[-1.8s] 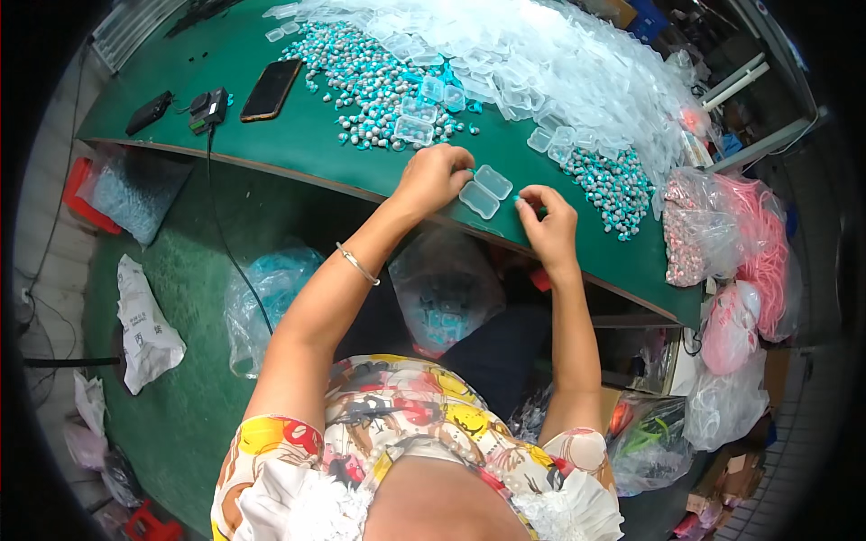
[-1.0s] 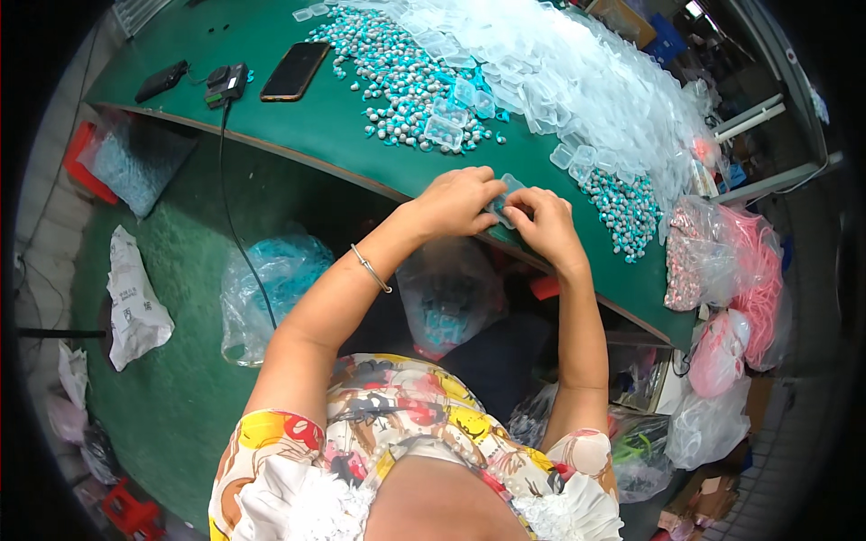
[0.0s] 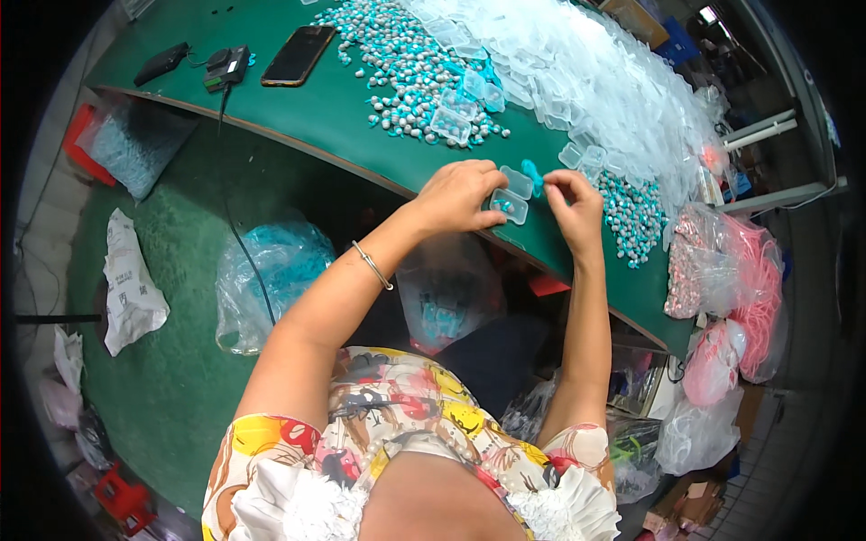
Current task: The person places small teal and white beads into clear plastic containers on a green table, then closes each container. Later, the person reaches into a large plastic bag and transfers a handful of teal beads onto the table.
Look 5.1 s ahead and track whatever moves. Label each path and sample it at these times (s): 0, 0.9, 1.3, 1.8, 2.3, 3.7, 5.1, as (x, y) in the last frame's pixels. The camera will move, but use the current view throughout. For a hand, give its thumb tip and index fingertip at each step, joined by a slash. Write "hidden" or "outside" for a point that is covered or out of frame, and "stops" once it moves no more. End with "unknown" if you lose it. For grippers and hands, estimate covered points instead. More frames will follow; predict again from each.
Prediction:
clear plastic hinged container: (511, 195) (508, 194) (508, 196) (506, 207) (507, 279) hidden hidden
clear plastic hinged container: (580, 158) (580, 158) (580, 158) (580, 158) (577, 152) (521, 202) (517, 205)
teal cord bundle: (533, 177) (508, 199) (508, 200) hidden hidden hidden hidden
left hand: (500, 218)/(501, 187) (495, 218)/(498, 185) (501, 218)/(507, 169) (503, 207)/(490, 199) (506, 285)/(496, 267) (486, 171)/(485, 161) (502, 228)/(511, 198)
right hand: (549, 187)/(547, 178) (531, 199)/(525, 186) (524, 190)/(530, 177) (507, 214)/(510, 200) (568, 163)/(574, 155) (574, 173)/(582, 171) (529, 227)/(528, 223)

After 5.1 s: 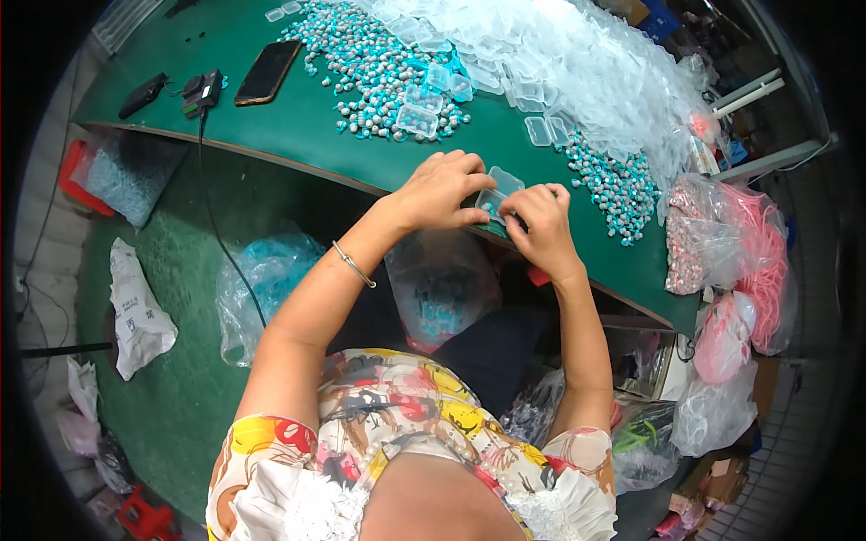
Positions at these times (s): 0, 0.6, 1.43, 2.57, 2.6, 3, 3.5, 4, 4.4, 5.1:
clear plastic hinged container: (498, 195) (499, 197) (495, 196) (495, 206) (497, 207) (490, 202) (489, 283) hidden hidden hidden
clear plastic hinged container: (449, 83) (442, 81) (477, 119) (477, 119) (477, 119) (477, 119) (508, 126) (497, 184) stops
teal cord bundle: hidden hidden (499, 165) (496, 208) (498, 209) hidden hidden hidden hidden hidden
left hand: (484, 220)/(491, 188) (485, 224)/(490, 190) (483, 221)/(485, 187) (488, 215)/(494, 185) (488, 215)/(494, 188) (486, 201)/(474, 196) (497, 282)/(491, 257) (456, 118)/(453, 115) (460, 159)/(462, 154) (482, 194)/(490, 189)
right hand: (512, 215)/(510, 212) (441, 73)/(438, 68) (504, 173)/(510, 159) (507, 216)/(511, 194) (504, 219)/(508, 196) (495, 195)/(491, 188) (525, 133)/(525, 116) (530, 148)/(529, 144) (550, 154)/(556, 146) (511, 202)/(507, 196)

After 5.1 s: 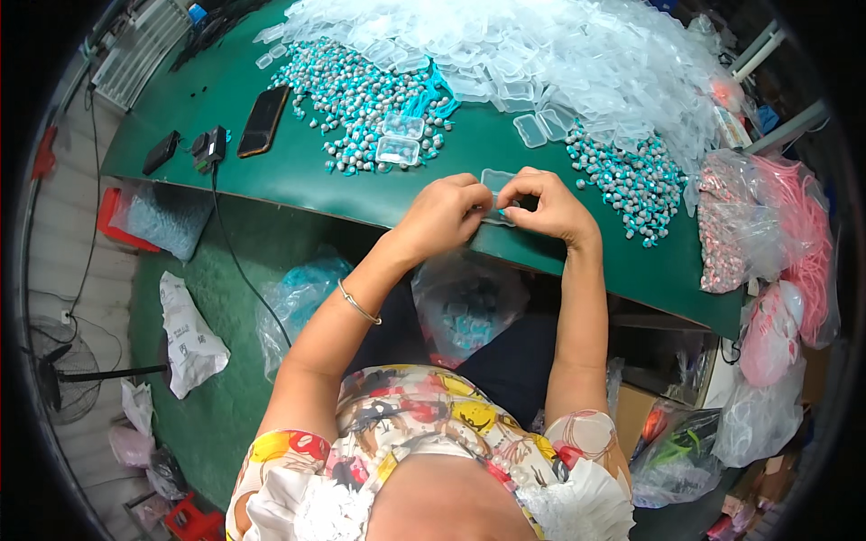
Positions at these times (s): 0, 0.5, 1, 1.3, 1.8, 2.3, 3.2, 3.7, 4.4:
teal cord bundle: hidden hidden hidden hidden (450, 104) (454, 107) (500, 195) stops
left hand: (477, 211)/(484, 205) (488, 223)/(489, 188) (494, 221)/(489, 193) (490, 222)/(485, 206) (494, 221)/(493, 192) (494, 219)/(491, 192) (490, 218)/(491, 189) (492, 219)/(491, 193) (495, 219)/(496, 179)
right hand: (510, 215)/(505, 209) (505, 211)/(502, 201) (493, 131)/(489, 125) (469, 120)/(462, 106) (463, 106)/(460, 104) (466, 109)/(467, 105) (515, 202)/(513, 189) (520, 176)/(517, 159) (538, 211)/(533, 199)

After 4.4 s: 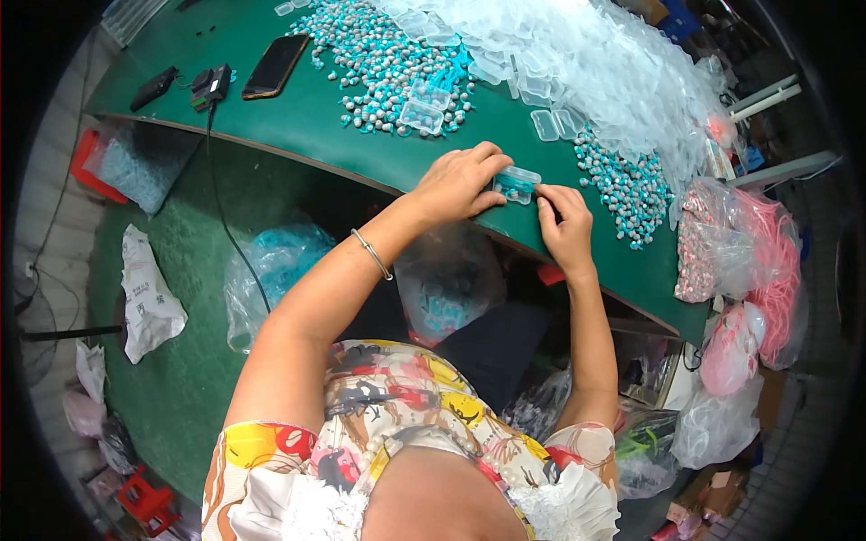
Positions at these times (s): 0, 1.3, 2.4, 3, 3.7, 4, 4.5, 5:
clear plastic hinged container: (516, 184) (506, 199) (510, 203) (505, 214) (501, 214) (507, 267) hidden hidden
teal cord bundle: (513, 183) hidden hidden (505, 214) (501, 214) (509, 267) hidden hidden
left hand: (500, 201)/(508, 163) (500, 209)/(497, 195) (501, 215)/(494, 198) (487, 229)/(500, 202) (493, 225)/(500, 196) (492, 278)/(506, 253) (473, 305)/(482, 292) (450, 130)/(452, 123)
right hand: (542, 200)/(539, 188) (507, 208)/(513, 194) (509, 206)/(513, 201) (516, 225)/(519, 206) (522, 166)/(519, 148) (547, 137)/(560, 120) (536, 137)/(548, 120) (533, 142)/(547, 102)

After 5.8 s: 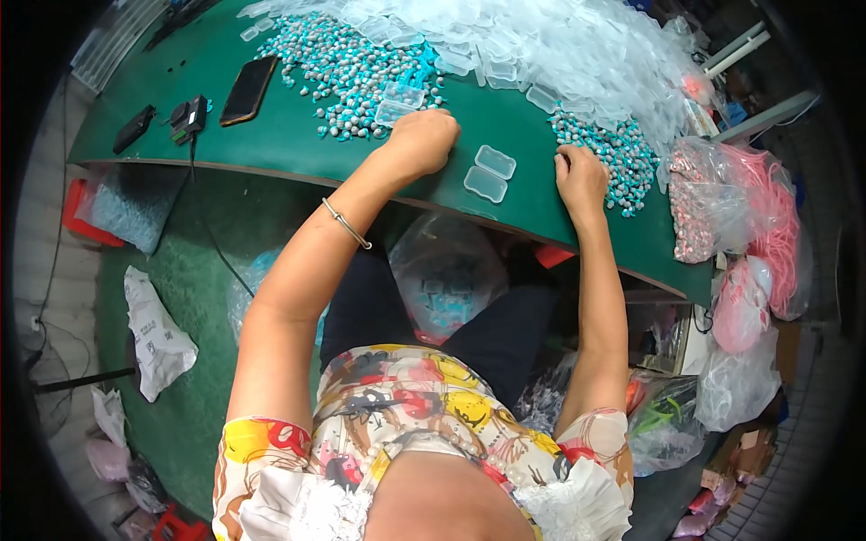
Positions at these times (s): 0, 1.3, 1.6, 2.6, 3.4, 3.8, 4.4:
clear plastic hinged container: (490, 173) (476, 167) (471, 167) (468, 167) (473, 178) (472, 174) (469, 170)
teal cord bundle: hidden hidden (419, 77) (462, 172) (469, 176) (468, 169) (465, 167)
teal and white beads: (559, 156) (473, 179) (466, 179) (463, 184) hidden hidden hidden
left hand: (441, 144)/(445, 141) (467, 193)/(467, 159) (464, 194)/(462, 161) (463, 195)/(458, 159) (464, 193)/(461, 156) (459, 189)/(450, 162) (457, 188)/(448, 172)
right hand: (558, 157)/(561, 149) (455, 94)/(445, 88) (438, 83)/(428, 79) (482, 172)/(478, 161) (486, 189)/(482, 166) (482, 189)/(482, 160) (482, 188)/(479, 155)

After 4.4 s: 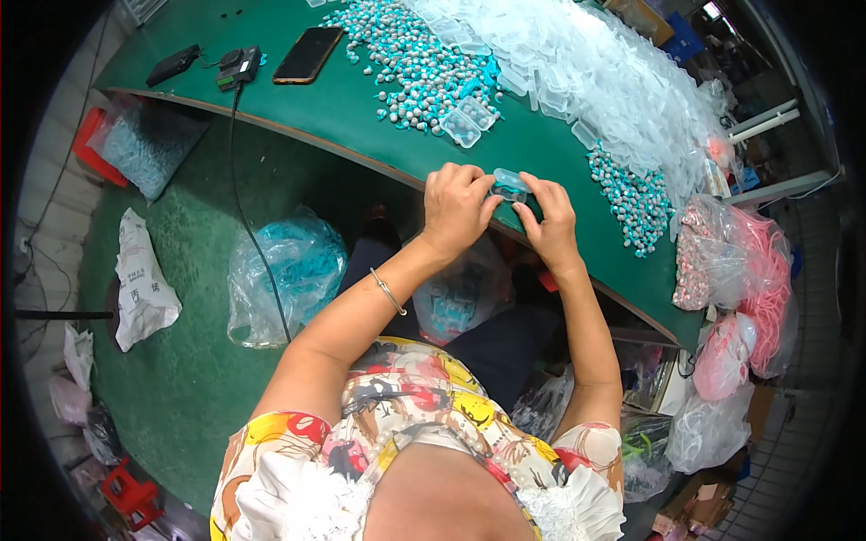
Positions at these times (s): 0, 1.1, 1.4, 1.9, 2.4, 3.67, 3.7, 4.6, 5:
clear plastic hinged container: (509, 185) (499, 208) (491, 231) hidden hidden hidden hidden hidden hidden
clear plastic hinged container: (468, 122) (468, 122) (468, 122) (522, 175) (515, 183) stops
teal cord bundle: hidden hidden hidden (473, 87) (473, 87) (473, 87) (473, 87) (481, 96) (525, 183)
teal and white beads: hidden hidden hidden hidden (595, 161) (520, 196) stops
left hand: (497, 199)/(493, 182) (492, 209)/(488, 200) (479, 230)/(477, 222) (466, 169)/(462, 158) (459, 145)/(459, 137) (510, 206)/(515, 177) stops
right hand: (519, 204)/(524, 173) (503, 217)/(506, 201) (482, 154)/(486, 145) (528, 177)/(531, 174) (593, 163)/(597, 158) (511, 124)/(509, 118) (503, 112)/(500, 105) (489, 105)/(484, 91) (535, 195)/(539, 180)

